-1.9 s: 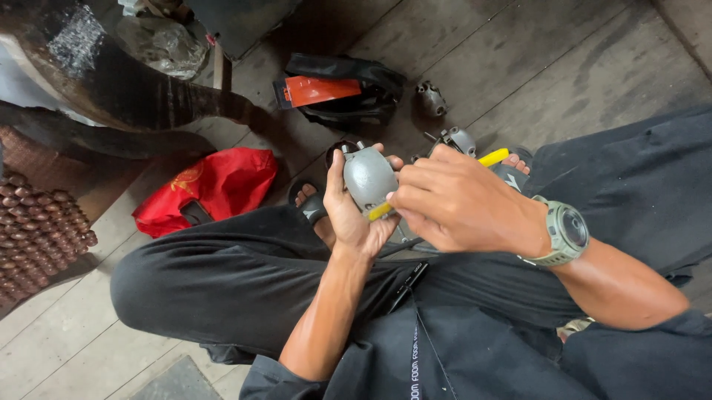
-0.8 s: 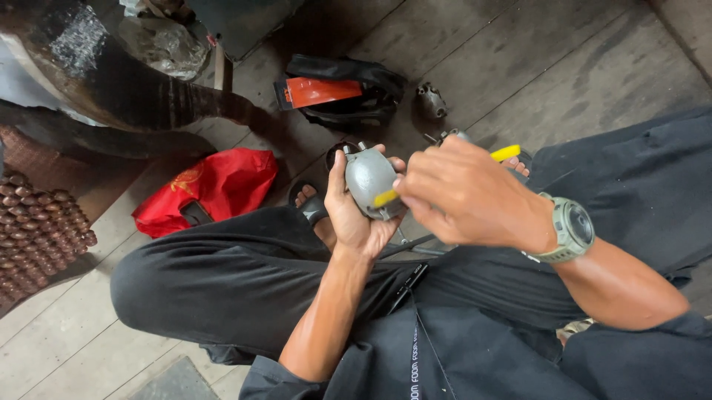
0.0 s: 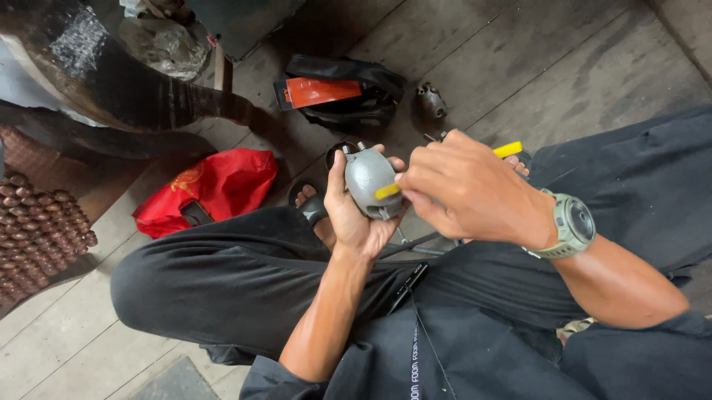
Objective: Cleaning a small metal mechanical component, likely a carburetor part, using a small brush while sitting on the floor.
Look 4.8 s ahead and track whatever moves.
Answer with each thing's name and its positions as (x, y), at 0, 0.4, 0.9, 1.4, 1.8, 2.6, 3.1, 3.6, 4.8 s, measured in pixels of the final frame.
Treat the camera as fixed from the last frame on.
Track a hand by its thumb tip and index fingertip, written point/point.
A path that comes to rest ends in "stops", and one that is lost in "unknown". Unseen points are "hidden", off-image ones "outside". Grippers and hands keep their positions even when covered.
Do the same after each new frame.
small yellow brush: (448, 170) (449, 168) (446, 176) (442, 181) (446, 178) (450, 172) (442, 181) (440, 185) (449, 170)
right hand: (405, 190)/(412, 190) (405, 187)/(412, 189) (402, 194)/(412, 196) (399, 201)/(407, 201) (404, 198)/(409, 198) (405, 191)/(411, 192) (401, 202)/(404, 201) (397, 207)/(406, 209) (406, 188)/(411, 190)

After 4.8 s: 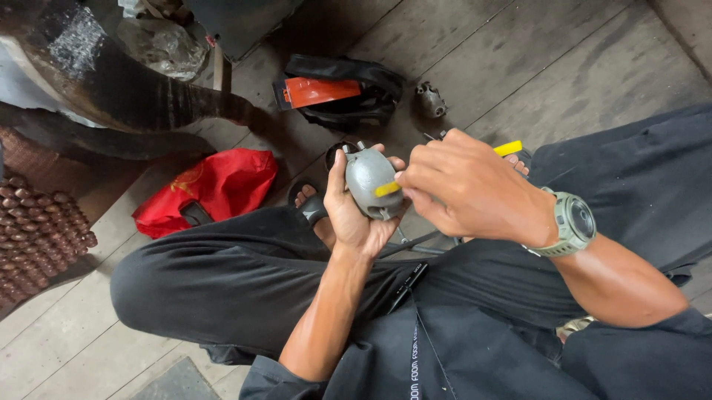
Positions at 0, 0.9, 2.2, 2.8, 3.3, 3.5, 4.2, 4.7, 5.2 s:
small yellow brush: (448, 169) (450, 170) (452, 168) (441, 183) (446, 175) (452, 168) (452, 166) (453, 163) (449, 170)
right hand: (406, 186)/(411, 189) (404, 188)/(411, 191) (408, 186)/(413, 188) (401, 202)/(404, 203) (403, 194)/(409, 194) (407, 186)/(412, 187) (406, 186)/(413, 185) (407, 178)/(417, 179) (403, 185)/(411, 187)

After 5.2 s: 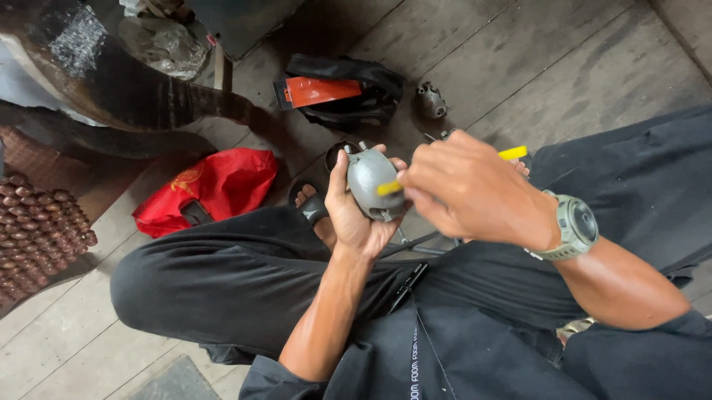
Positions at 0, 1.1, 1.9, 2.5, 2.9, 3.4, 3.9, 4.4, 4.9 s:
small yellow brush: (452, 171) (450, 171) (443, 183) (456, 164) (453, 168) (453, 165) (453, 164) (452, 168) (450, 174)
right hand: (405, 186)/(413, 188) (404, 189)/(412, 187) (402, 202)/(402, 201) (411, 177)/(418, 176) (407, 183)/(416, 182) (408, 179)/(417, 180) (407, 177)/(416, 176) (407, 181)/(418, 180) (402, 190)/(416, 189)

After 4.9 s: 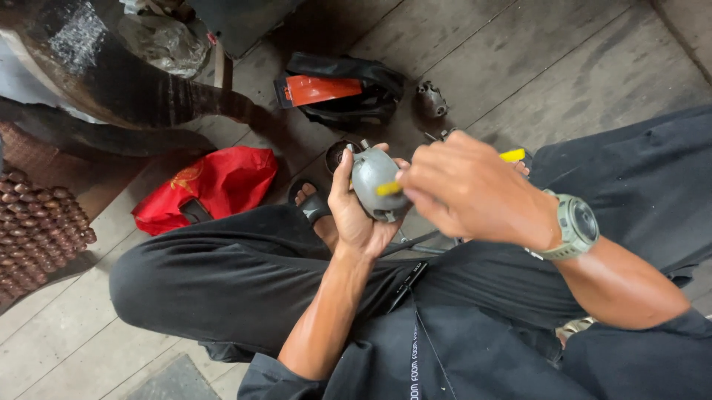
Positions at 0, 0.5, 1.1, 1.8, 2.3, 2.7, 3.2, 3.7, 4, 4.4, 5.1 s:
small yellow brush: (451, 172) (445, 183) (449, 171) (446, 179) (442, 184) (445, 183) (443, 184) (444, 179) (445, 182) (448, 173) (455, 158)
right hand: (403, 188)/(417, 187) (401, 202)/(408, 201) (405, 187)/(416, 187) (401, 196)/(413, 194) (400, 202)/(408, 202) (401, 201)/(408, 198) (399, 204)/(408, 203) (399, 196)/(415, 195) (400, 199)/(414, 199) (403, 189)/(415, 190) (413, 172)/(417, 174)

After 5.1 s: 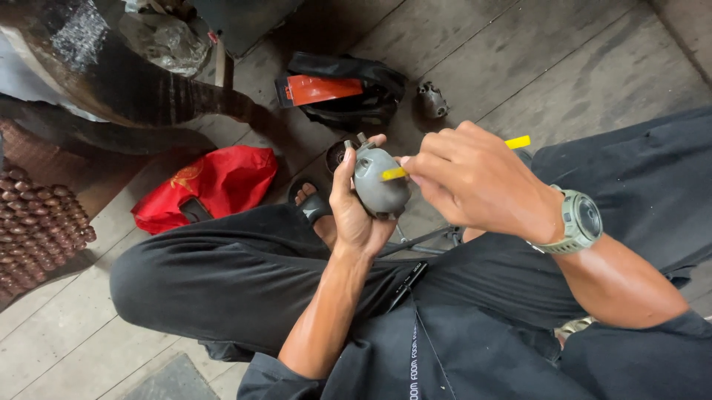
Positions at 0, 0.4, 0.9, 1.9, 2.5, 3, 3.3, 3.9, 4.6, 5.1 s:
gray dome-shaped metal housing: (380, 180) (380, 179) (380, 180) (378, 178) (379, 179) (381, 178) (381, 175) (393, 175) (397, 179) (398, 180)
small yellow brush: (456, 158) (457, 158) (453, 163) (442, 176) (456, 157) (449, 168) (457, 157) (465, 148) (460, 144) (472, 164)
left hand: (342, 153)/(376, 134) (342, 152)/(374, 133) (343, 153)/(377, 133) (343, 151)/(377, 132) (343, 151)/(375, 132) (345, 151)/(377, 131) (341, 151)/(375, 127) (372, 149)/(392, 126) (363, 150)/(400, 137) (363, 151)/(406, 138)
right hand: (414, 171)/(418, 174) (413, 171)/(416, 173) (409, 180)/(416, 180) (402, 197)/(407, 197) (413, 171)/(416, 173) (405, 187)/(411, 187) (415, 168)/(414, 172) (433, 167)/(431, 163) (428, 166)/(421, 161) (439, 181)/(431, 173)

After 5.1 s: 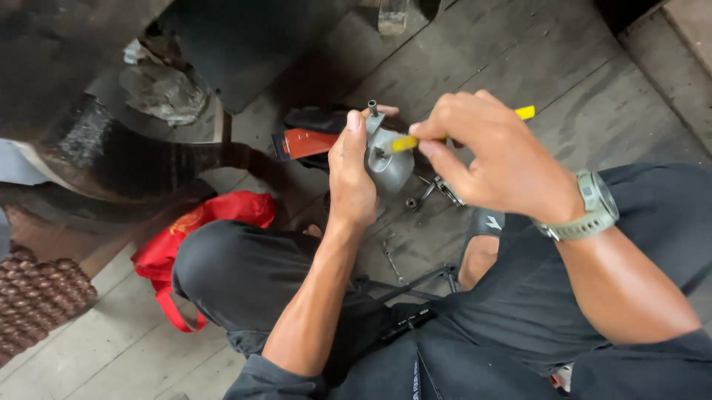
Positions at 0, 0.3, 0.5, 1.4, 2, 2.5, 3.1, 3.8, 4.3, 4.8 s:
gray dome-shaped metal housing: (388, 156) (388, 163) (385, 163) (387, 173) (383, 169) (384, 170) (387, 172) (386, 173) (384, 172) (378, 173)
small yellow brush: (462, 129) (457, 139) (446, 156) (465, 147) (456, 167) (463, 158) (465, 155) (469, 155) (466, 155) (452, 170)
left hand: (351, 121)/(396, 115) (351, 125)/(395, 120) (345, 126)/(393, 119) (347, 133)/(399, 128) (340, 131)/(392, 122) (341, 130)/(393, 123) (343, 133)/(396, 124) (341, 132)/(395, 123) (338, 132)/(392, 124) (332, 135)/(384, 126)
right hand: (429, 151)/(421, 141) (424, 162)/(414, 152) (416, 182)/(407, 172) (434, 164)/(425, 156) (421, 187)/(410, 179) (427, 177)/(420, 169) (433, 171)/(426, 164) (431, 169)/(428, 166) (429, 171)/(426, 166) (418, 187)/(408, 183)

